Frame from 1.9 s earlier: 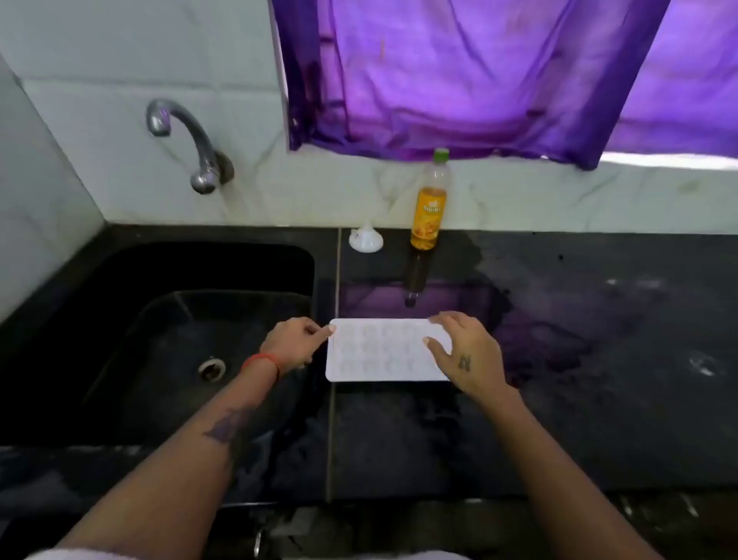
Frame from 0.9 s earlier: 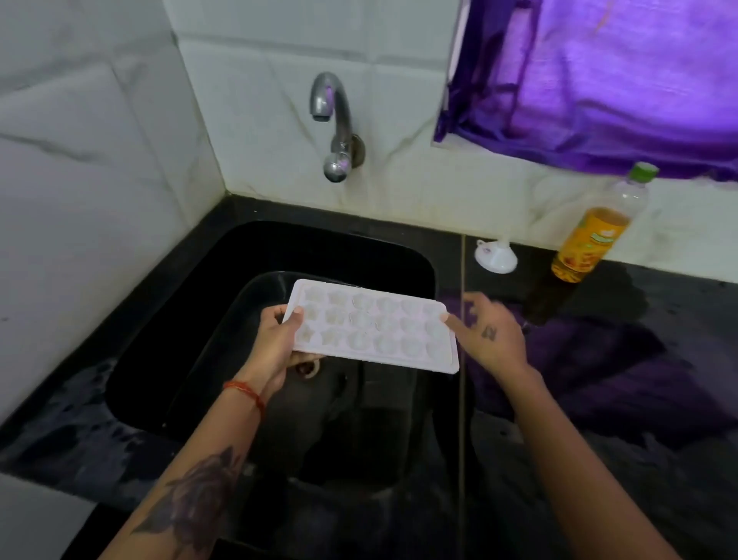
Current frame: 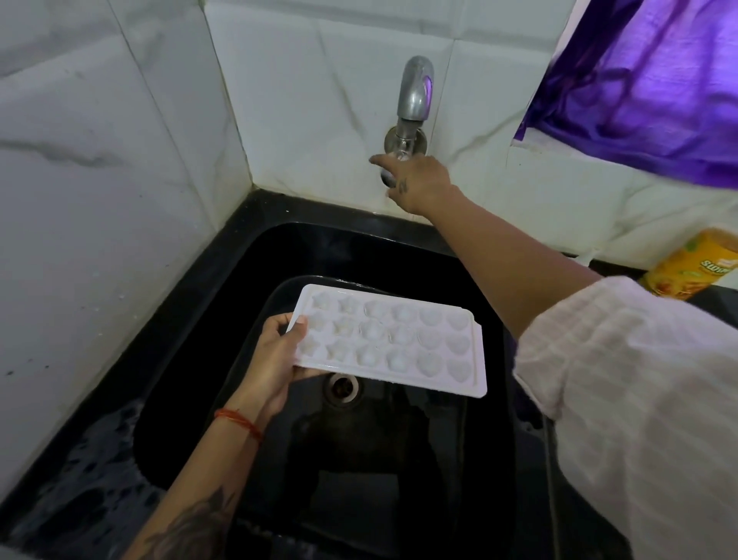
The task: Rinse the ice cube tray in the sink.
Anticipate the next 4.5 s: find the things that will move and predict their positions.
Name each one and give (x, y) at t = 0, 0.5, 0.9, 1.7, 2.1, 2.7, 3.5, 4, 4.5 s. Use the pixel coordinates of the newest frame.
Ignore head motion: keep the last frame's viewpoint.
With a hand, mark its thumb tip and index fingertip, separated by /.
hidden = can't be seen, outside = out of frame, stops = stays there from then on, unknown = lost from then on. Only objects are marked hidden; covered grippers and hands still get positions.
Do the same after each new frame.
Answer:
white ice cube tray: (387, 339) (401, 336) (415, 309) (355, 291) (401, 275) (398, 278) (379, 290) (453, 301) (364, 293)
left hand: (302, 315)/(305, 318) (314, 302)/(327, 305) (334, 295)/(347, 284) (288, 334)/(299, 325) (331, 310)/(337, 300) (332, 270)/(328, 245) (286, 267)/(307, 282) (354, 302)/(382, 282) (289, 296)/(298, 280)
right hand: (390, 188)/(377, 159) (465, 330)/(466, 317) (479, 350)/(480, 311) (400, 271)/(407, 237) (463, 258)/(466, 233) (463, 305)/(477, 285) (444, 315)/(458, 285) (517, 321)/(521, 289) (441, 278)/(426, 275)

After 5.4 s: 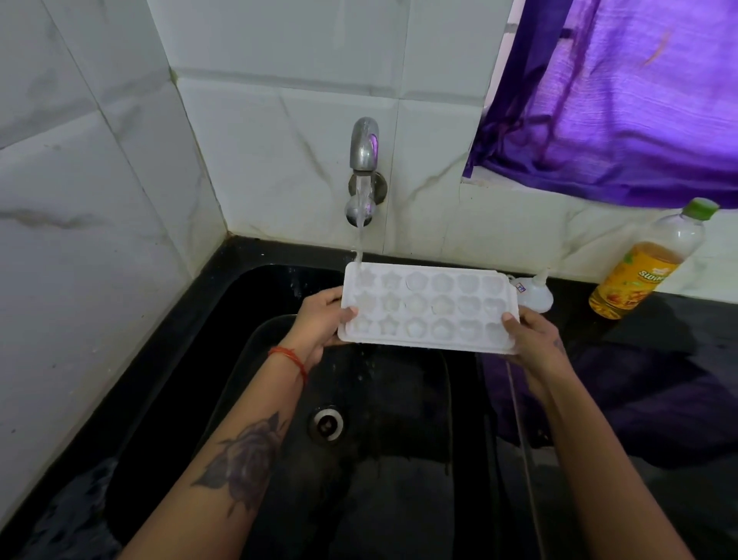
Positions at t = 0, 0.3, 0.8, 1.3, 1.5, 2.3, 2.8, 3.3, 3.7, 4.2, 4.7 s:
white ice cube tray: (430, 307) (387, 309) (371, 306) (361, 303) (318, 299) (355, 330) (354, 326) (352, 335) (369, 333) (361, 331) (359, 307)
left hand: (356, 309)/(356, 290) (312, 313)/(310, 284) (307, 351)/(310, 343) (297, 295)/(294, 274) (245, 299)/(243, 280) (279, 333)/(284, 329) (279, 331)/(285, 327) (277, 341)/(283, 336) (309, 375)/(318, 369) (296, 369)/(292, 345) (286, 346)/(265, 305)
right hand: (504, 314)/(498, 307) (456, 320)/(455, 316) (427, 278)/(427, 274) (430, 331)/(427, 333) (391, 318)/(392, 319) (372, 241)/(388, 228) (352, 197)/(350, 209) (412, 337)/(413, 342) (425, 313)/(426, 299) (423, 324)/(426, 321) (438, 311)/(436, 303)

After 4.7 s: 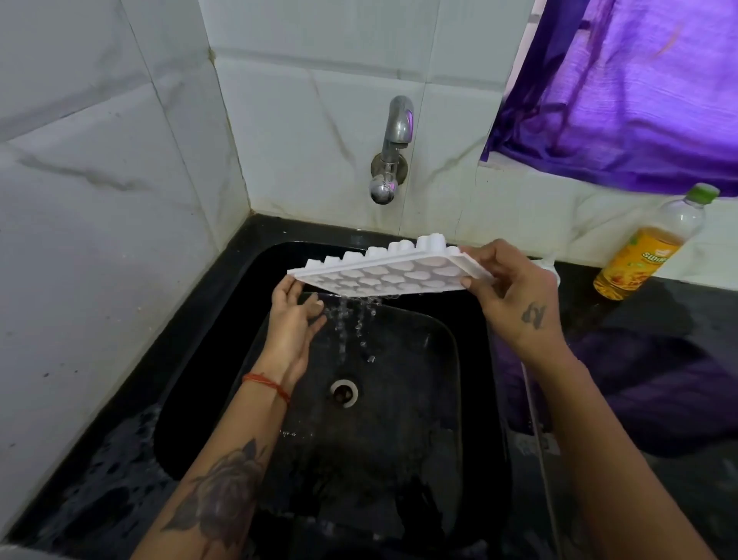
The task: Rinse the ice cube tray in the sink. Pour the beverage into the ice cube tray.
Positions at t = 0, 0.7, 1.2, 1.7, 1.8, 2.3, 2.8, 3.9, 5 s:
white ice cube tray: (390, 269) (407, 315) (410, 347) (561, 383) (599, 403) (654, 448) stops
plastic bottle of orange drink: (648, 251) (648, 251) (648, 251) (648, 251) (648, 251) (648, 251) (648, 251) (725, 337) (719, 332)
green bottle cap: (702, 194) (702, 194) (702, 194) (702, 194) (702, 194) (702, 194) (702, 194) outside outside
left hand: (316, 308)/(296, 272) (328, 362)/(307, 309) (340, 382)/(314, 338) (468, 362)/(453, 338) (508, 379)/(492, 352) (555, 426)/(535, 387) (645, 345)/(628, 301) outside/(690, 292) outside/(710, 299)
right hand: (464, 272)/(463, 264) (495, 312)/(495, 315) (473, 357)/(493, 355) (629, 395)/(639, 375) (669, 420)/(676, 402) (725, 475)/(722, 466) (690, 316)/(696, 296) (692, 359)/(713, 330) outside

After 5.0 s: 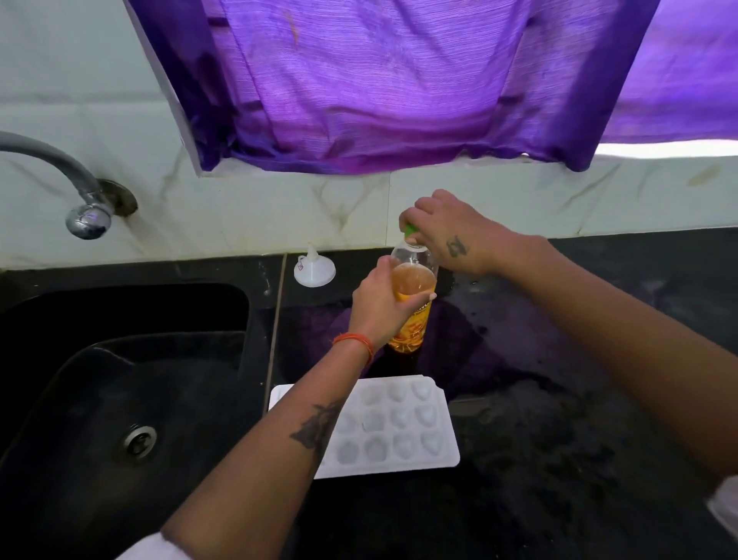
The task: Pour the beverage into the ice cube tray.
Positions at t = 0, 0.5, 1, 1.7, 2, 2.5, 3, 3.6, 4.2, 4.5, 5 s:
green bottle cap: (413, 230) (419, 236) (417, 234) (416, 234) (417, 231) (418, 232) (469, 233) (453, 363) stops
small white funnel: (314, 269) (314, 269) (314, 269) (314, 269) (314, 269) (314, 269) (314, 269) (314, 269) (321, 271) (320, 258) (294, 318)
left hand: (435, 291)/(401, 267) (432, 299)/(406, 269) (430, 299)/(405, 268) (430, 304)/(405, 267) (441, 292)/(400, 248) (432, 287)/(404, 245) (428, 309)/(395, 254) (365, 306)/(361, 287) (310, 259)/(312, 256) (305, 263)/(309, 249) (315, 351)/(282, 296)
right hand: (408, 237)/(402, 222) (412, 238)/(402, 226) (404, 242)/(391, 223) (403, 237)/(409, 231) (400, 239)/(411, 224) (411, 235)/(399, 229) (461, 250)/(456, 223) (412, 325)/(436, 272) (382, 300)/(420, 255) stops

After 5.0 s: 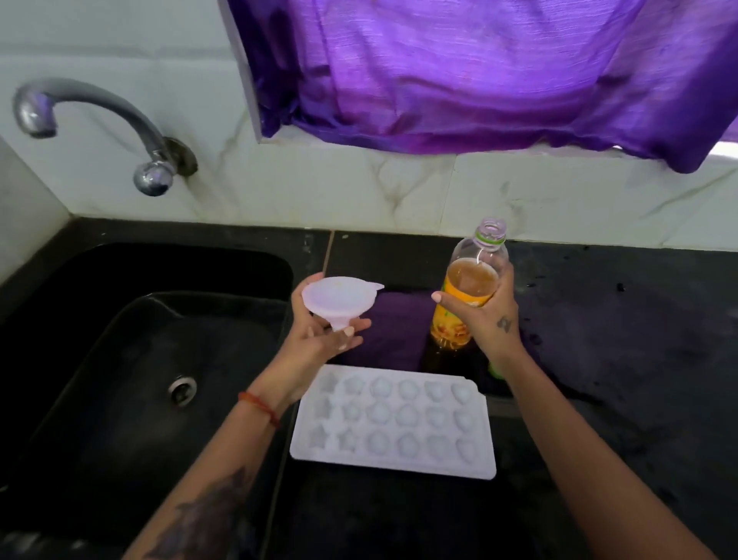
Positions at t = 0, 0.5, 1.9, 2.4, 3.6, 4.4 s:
plastic bottle of orange drink: (469, 288) (469, 288) (434, 326) (428, 324) (422, 330) (456, 341)
small white funnel: (340, 300) (309, 340) (319, 362) (317, 362) (319, 358) (350, 367)
left hand: (357, 338)/(331, 277) (322, 349)/(289, 315) (330, 398)/(307, 335) (319, 392)/(308, 332) (319, 392)/(310, 329) (351, 395)/(343, 338)
right hand: (434, 295)/(480, 255) (432, 295)/(480, 256) (424, 354)/(421, 294) (416, 338)/(400, 290) (410, 358)/(403, 299) (439, 355)/(427, 307)

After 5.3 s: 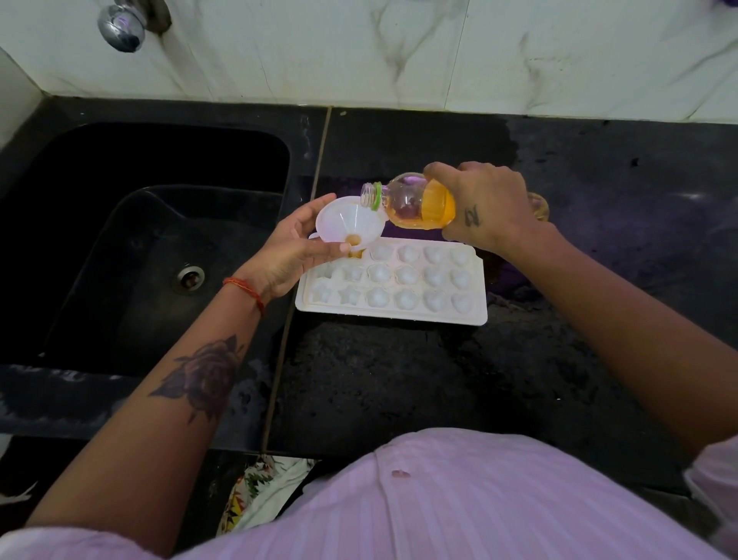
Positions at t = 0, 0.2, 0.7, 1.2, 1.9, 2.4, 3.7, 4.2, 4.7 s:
plastic bottle of orange drink: (454, 202) (457, 202) (471, 198) (492, 204) (499, 205) (490, 207) (528, 207) (526, 205) (558, 212)
small white funnel: (349, 224) (349, 221) (362, 213) (383, 221) (382, 224) (380, 222) (409, 227) (413, 216) (438, 222)
left hand: (349, 251)/(343, 202) (349, 248)/(341, 200) (361, 241)/(353, 194) (382, 251)/(375, 201) (380, 253)/(375, 204) (380, 253)/(373, 201) (405, 252)/(403, 206) (409, 243)/(405, 194) (432, 248)/(428, 200)
right hand: (437, 219)/(428, 171) (439, 223)/(431, 171) (453, 225)/(451, 162) (470, 220)/(464, 165) (477, 216)/(465, 165) (467, 226)/(464, 172) (501, 228)/(497, 169) (500, 231)/(503, 168) (528, 220)/(534, 172)

